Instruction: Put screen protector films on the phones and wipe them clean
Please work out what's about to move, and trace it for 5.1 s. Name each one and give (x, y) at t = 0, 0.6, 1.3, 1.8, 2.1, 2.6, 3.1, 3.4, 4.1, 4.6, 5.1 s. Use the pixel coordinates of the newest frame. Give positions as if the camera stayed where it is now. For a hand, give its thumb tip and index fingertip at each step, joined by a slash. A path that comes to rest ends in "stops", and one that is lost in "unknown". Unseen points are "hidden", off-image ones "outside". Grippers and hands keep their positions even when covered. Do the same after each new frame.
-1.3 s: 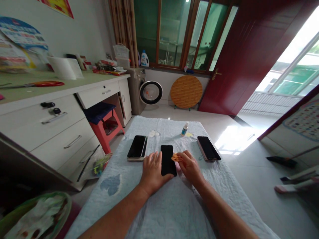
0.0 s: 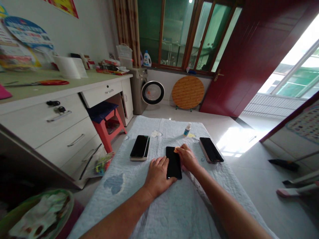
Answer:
small orange cleaning cloth: (177, 150) (165, 146) (173, 144) (166, 147) (166, 156) (168, 159) (166, 148) (169, 149) (175, 152) (174, 150) (169, 144)
left hand: (175, 179)/(171, 160) (177, 179)/(171, 161) (177, 178)/(171, 160) (178, 178)/(171, 161) (175, 178)/(166, 154) (174, 177)/(166, 154) (175, 178)/(166, 153) (174, 177)/(166, 153) (176, 178)/(170, 159) stops
right hand: (178, 151)/(174, 153) (166, 147)/(163, 149) (175, 146)/(172, 147) (168, 147)/(164, 148) (167, 160)/(164, 163) (170, 161)/(166, 164) (168, 147)/(164, 149) (168, 164)/(164, 168) (176, 153)/(172, 153) (174, 151)/(170, 151) (170, 145)/(167, 147)

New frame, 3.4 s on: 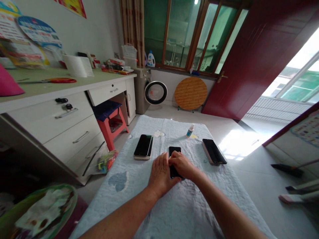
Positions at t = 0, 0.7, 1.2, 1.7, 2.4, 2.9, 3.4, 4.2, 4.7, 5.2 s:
small orange cleaning cloth: (171, 149) (178, 152) (176, 150) (172, 144) (180, 145) (183, 162) (183, 163) (168, 146) (181, 144) (183, 162)
left hand: (177, 177)/(169, 153) (179, 178)/(173, 159) stops
right hand: (171, 165)/(167, 168) (179, 153)/(175, 153) (177, 152)/(173, 152) (173, 146)/(170, 147) (181, 146)/(179, 147) (184, 163)/(182, 165) (184, 164)/(183, 165) (170, 145)/(166, 145) (182, 146)/(179, 144) (186, 164)/(182, 163)

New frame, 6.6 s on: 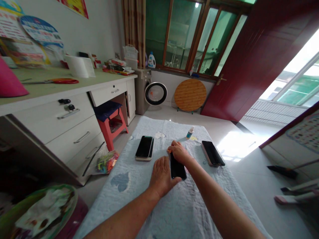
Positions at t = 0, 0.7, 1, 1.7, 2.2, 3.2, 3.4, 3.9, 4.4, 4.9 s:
small orange cleaning cloth: (169, 150) (170, 149) (170, 148) (173, 149) (174, 149) (181, 152) (183, 154) (187, 180) (177, 178) (182, 177)
left hand: (179, 178)/(170, 158) (176, 176)/(168, 155) (177, 177)/(170, 155) (172, 176)/(170, 154) (179, 178)/(172, 158) (177, 179)/(174, 160) (176, 179)/(174, 160) (177, 178)/(174, 160) (172, 171)/(174, 160) (172, 171)/(174, 160)
right hand: (171, 150)/(168, 153) (173, 166)/(170, 170) (173, 149)/(169, 150) (174, 177)/(171, 181) (177, 150)/(172, 151) (183, 154)/(178, 154) (184, 157)/(180, 156) (189, 180)/(183, 182) (178, 178)/(174, 180) (184, 179)/(179, 180)

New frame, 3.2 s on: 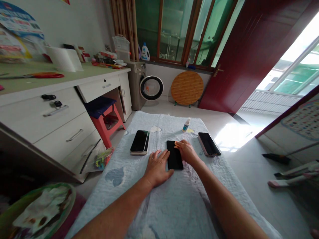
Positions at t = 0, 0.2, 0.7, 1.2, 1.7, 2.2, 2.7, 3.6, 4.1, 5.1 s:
small orange cleaning cloth: (177, 145) (179, 147) (183, 171) (173, 170) (178, 169) (174, 167) (179, 146) (178, 155) (167, 143) (168, 152)
left hand: (173, 170)/(170, 152) (173, 171)/(170, 152) (173, 170)/(170, 152) (168, 163)/(170, 153) (168, 163)/(170, 152) (172, 169)/(170, 152) (172, 170)/(170, 153) (173, 169)/(170, 152) (171, 167)/(164, 143) (170, 166)/(164, 144)
right hand: (179, 146)/(174, 146) (180, 149)/(177, 148) (185, 171)/(179, 173) (174, 170)/(171, 171) (180, 171)/(175, 172) (175, 169)/(172, 170) (180, 147)/(177, 147) (178, 156)/(176, 157) (169, 144)/(165, 145) (169, 153)/(166, 156)

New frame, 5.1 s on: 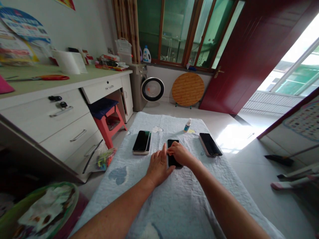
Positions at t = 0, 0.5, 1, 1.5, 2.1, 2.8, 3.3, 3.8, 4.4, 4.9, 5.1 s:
small orange cleaning cloth: (169, 152) (170, 145) (176, 166) (171, 165) (169, 154) (167, 145) (169, 138) (181, 141) (185, 165) (180, 166) (174, 165)
left hand: (172, 166)/(166, 144) (173, 166)/(168, 144) (175, 165)/(170, 146) (174, 165)/(170, 145) (169, 166)/(167, 144) (172, 165)/(170, 151) (173, 165)/(172, 153) (174, 166)/(172, 153) (174, 166)/(172, 154) (168, 160)/(172, 154) (169, 161)/(172, 154)
right hand: (171, 153)/(168, 156) (172, 146)/(169, 149) (177, 165)/(171, 167) (174, 166)/(168, 168) (170, 166)/(167, 169) (167, 144)/(166, 146) (171, 138)/(168, 139) (181, 142)/(180, 144) (185, 165)/(184, 169) (180, 167)/(179, 168) (173, 166)/(172, 167)

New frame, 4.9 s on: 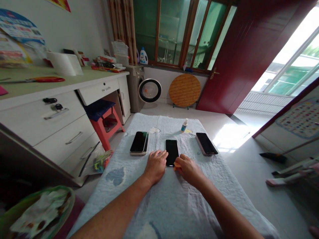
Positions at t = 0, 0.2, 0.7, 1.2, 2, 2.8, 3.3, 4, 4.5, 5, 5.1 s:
small orange cleaning cloth: (177, 165) (171, 164) (175, 155) (169, 139) (172, 159) (181, 154) (184, 154) (175, 156) stops
left hand: (165, 160)/(169, 153) (166, 161)/(169, 154) (171, 166)/(170, 154) (172, 166)/(169, 154) (172, 166)/(169, 153) (171, 167)/(170, 154) (174, 171)/(171, 154) (169, 159)/(169, 147) (168, 158)/(166, 145) (170, 170)/(170, 153) (171, 170)/(170, 154)
right hand: (177, 166)/(176, 167) (170, 166)/(169, 167) (175, 156)/(175, 160) (171, 140)/(169, 143) (173, 160)/(171, 164) (180, 155)/(178, 157) (182, 152)/(179, 152) (174, 155)/(169, 150) (173, 157)/(169, 155) (174, 157)/(170, 156) (174, 157)/(170, 157)

